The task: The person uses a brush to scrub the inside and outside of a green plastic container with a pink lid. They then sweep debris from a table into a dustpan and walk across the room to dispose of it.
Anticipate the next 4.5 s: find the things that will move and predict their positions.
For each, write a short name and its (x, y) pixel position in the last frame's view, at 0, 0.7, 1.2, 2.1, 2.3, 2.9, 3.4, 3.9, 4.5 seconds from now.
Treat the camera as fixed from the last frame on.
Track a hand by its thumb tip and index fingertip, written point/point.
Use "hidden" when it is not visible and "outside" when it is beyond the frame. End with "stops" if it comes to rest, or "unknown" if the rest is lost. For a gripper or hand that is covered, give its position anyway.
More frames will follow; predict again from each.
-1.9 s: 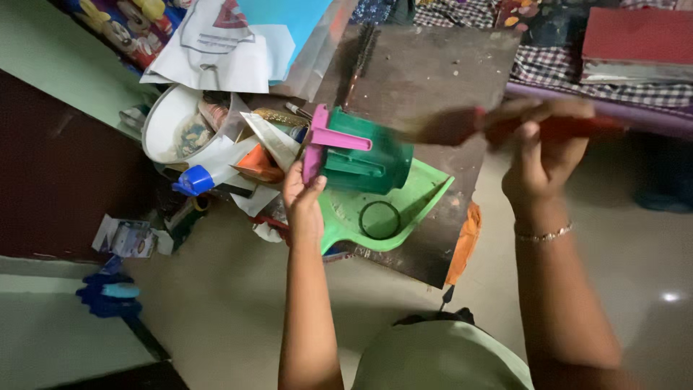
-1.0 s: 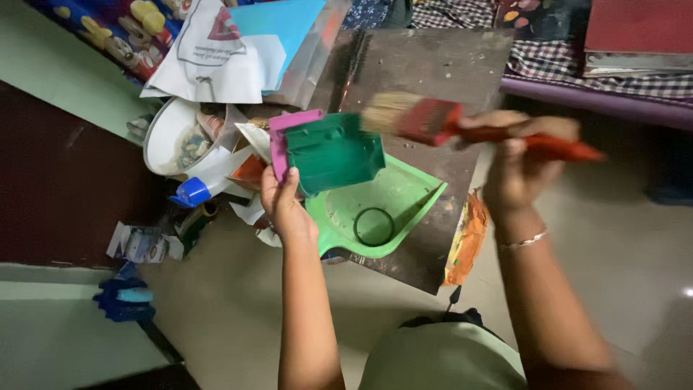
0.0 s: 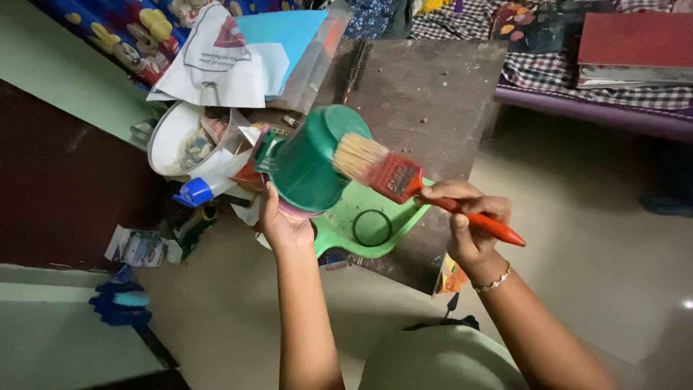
stacked green and pink plastic mugs: (314, 160) (325, 173) (315, 169) (304, 165) (314, 165) (313, 156) (327, 164) (313, 157) (309, 180)
red-handled paintbrush: (426, 190) (432, 141) (444, 151) (401, 211) (419, 181) (419, 207) (446, 178) (406, 197) (454, 166)
left hand: (270, 183)/(272, 168) (271, 188)/(276, 171) (262, 187)/(272, 170) (261, 196)/(275, 182) (265, 193)/(277, 178) (264, 187)/(280, 171) (280, 192)/(297, 175) (273, 189)/(292, 169) (265, 188)/(278, 167)
right hand: (453, 216)/(469, 205) (492, 144)/(489, 139) (502, 142)/(498, 143) (441, 212)/(447, 210) (463, 175)/(466, 178) (458, 211)/(468, 209) (484, 184)/(494, 184) (410, 203)/(409, 209) (474, 165)/(493, 153)

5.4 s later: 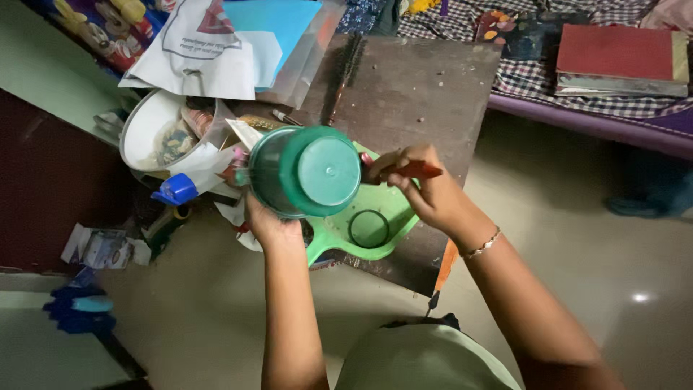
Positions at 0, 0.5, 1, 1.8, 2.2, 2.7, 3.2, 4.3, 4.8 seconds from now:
stacked green and pink plastic mugs: (303, 172) (297, 178) (305, 181) (315, 170) (288, 178) (253, 169) (125, 125) (185, 122) (185, 122)
red-handled paintbrush: (395, 170) (413, 183) (434, 165) (454, 167) (437, 164) (377, 150) (277, 132) (467, 178) (632, 241)
left hand: (246, 177)/(260, 159) (254, 181)/(266, 160) (256, 185)/(269, 165) (255, 185)/(266, 174) (241, 202)/(242, 186) (218, 192)/(217, 185) (108, 161)/(103, 158) (283, 190)/(279, 181) (448, 248)/(440, 239)
right hand: (396, 177)/(406, 163) (423, 175)/(438, 163) (433, 167)/(458, 154) (476, 166)/(488, 161) (465, 154)/(474, 149) (394, 144)/(402, 137) (287, 139)/(294, 131) (489, 193)/(495, 193) (660, 249)/(665, 252)

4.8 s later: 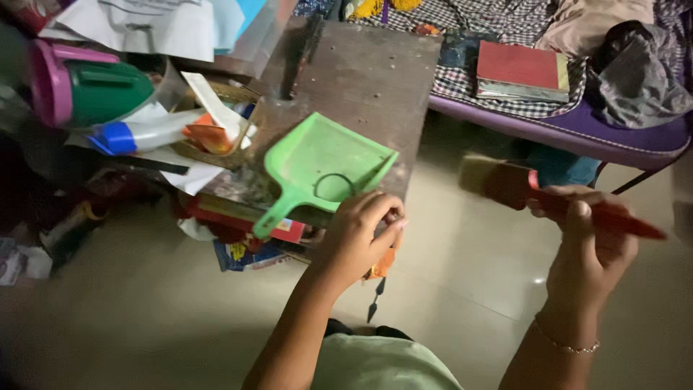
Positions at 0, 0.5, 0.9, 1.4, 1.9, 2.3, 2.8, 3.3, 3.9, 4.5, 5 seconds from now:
red-handled paintbrush: (552, 198) (542, 160) (496, 124) (469, 99) (435, 141) (390, 161) (357, 322) (395, 381) (398, 370) outside outside
black double-pointed plastic piece: (376, 300) (376, 300) (376, 300) (376, 300) (376, 300) (376, 300) (376, 300) (376, 300) (382, 328) (366, 325) (373, 367)
left hand: (404, 223)/(395, 215) (446, 197)/(439, 187) (442, 165)/(431, 159) (420, 183)/(411, 183) (386, 256)/(384, 253) (352, 306)/(346, 310) (370, 352)/(377, 332) (396, 377)/(402, 368) (408, 367)/(412, 369) outside outside
right hand: (574, 202)/(577, 204) (536, 169)/(553, 153) (488, 132)/(502, 114) (477, 101)/(480, 90) (452, 122)/(450, 113) (406, 141)/(407, 137) (381, 323)/(369, 317) (416, 370)/(415, 372) (393, 337)/(388, 333) (373, 336)/(368, 332) (377, 371)/(367, 378)

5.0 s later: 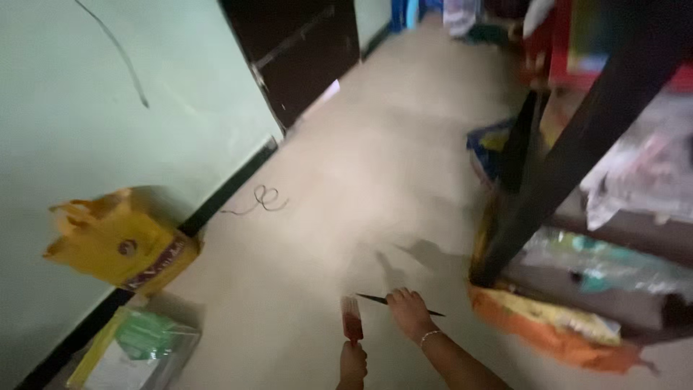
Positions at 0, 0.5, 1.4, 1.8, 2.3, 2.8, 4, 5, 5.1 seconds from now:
red-handled paintbrush: (353, 330) (308, 389) outside outside outside outside (484, 387) outside outside
black double-pointed plastic piece: (401, 304) (353, 322) outside outside outside outside outside (78, 272) (84, 252)
left hand: (356, 339)/(363, 345) outside outside outside outside outside outside outside outside
right hand: (398, 308)/(392, 294) (368, 321)/(358, 309) outside outside outside outside outside (141, 376)/(165, 305) outside/(171, 331)

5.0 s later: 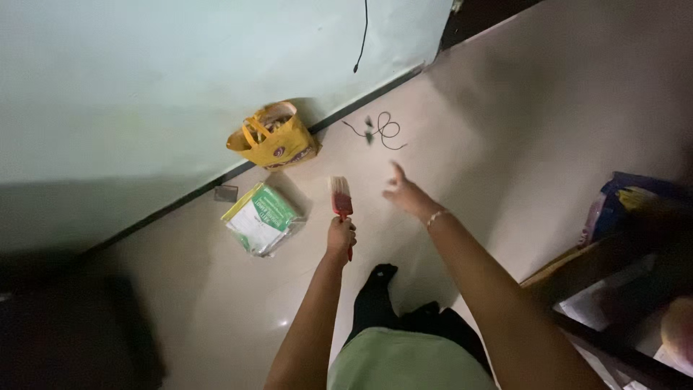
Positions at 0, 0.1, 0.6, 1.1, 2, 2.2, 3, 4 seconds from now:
red-handled paintbrush: (343, 212) (354, 211) (416, 195) (536, 219) outside outside outside outside
black double-pointed plastic piece: (369, 130) (435, 143) stops
left hand: (350, 221)/(351, 222) (359, 216)/(360, 220) (418, 206)/(420, 208) (531, 234)/(529, 235) outside outside outside outside
right hand: (386, 194)/(397, 165) (389, 202)/(396, 180) (453, 222)/(454, 213) (555, 274)/(576, 255) outside outside outside outside

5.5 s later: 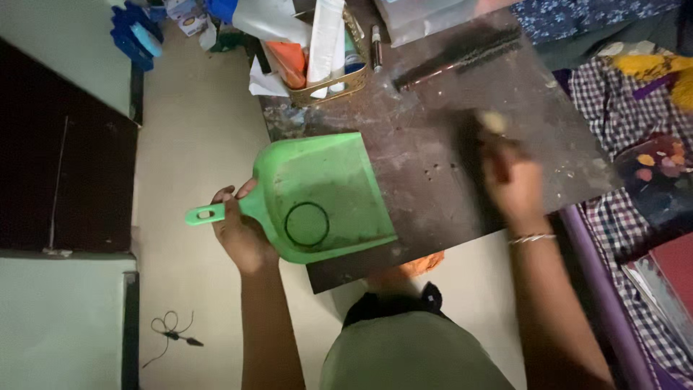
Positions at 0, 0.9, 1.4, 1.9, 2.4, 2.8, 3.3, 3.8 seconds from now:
red-handled paintbrush: (496, 146) (371, 213) (406, 187) (376, 214) (368, 209) (572, 176) (496, 185) (383, 240)
light green plastic dustpan: (314, 198) (313, 204) (318, 209) (310, 211) (310, 212) (312, 211) (312, 212) (307, 209)
left hand: (227, 195)/(231, 191) (234, 204)/(230, 200) (237, 208)/(233, 205) (228, 211)/(225, 207) (233, 212)/(228, 210) (225, 209)/(226, 207) (221, 215)/(219, 210) (217, 211)/(219, 209)
right hand: (489, 158)/(487, 144) (374, 212)/(367, 192) (397, 190)/(407, 192) (382, 218)/(384, 225) (371, 210)/(371, 205) (527, 169)/(532, 164) (488, 187)/(492, 179) (475, 206)/(480, 201)

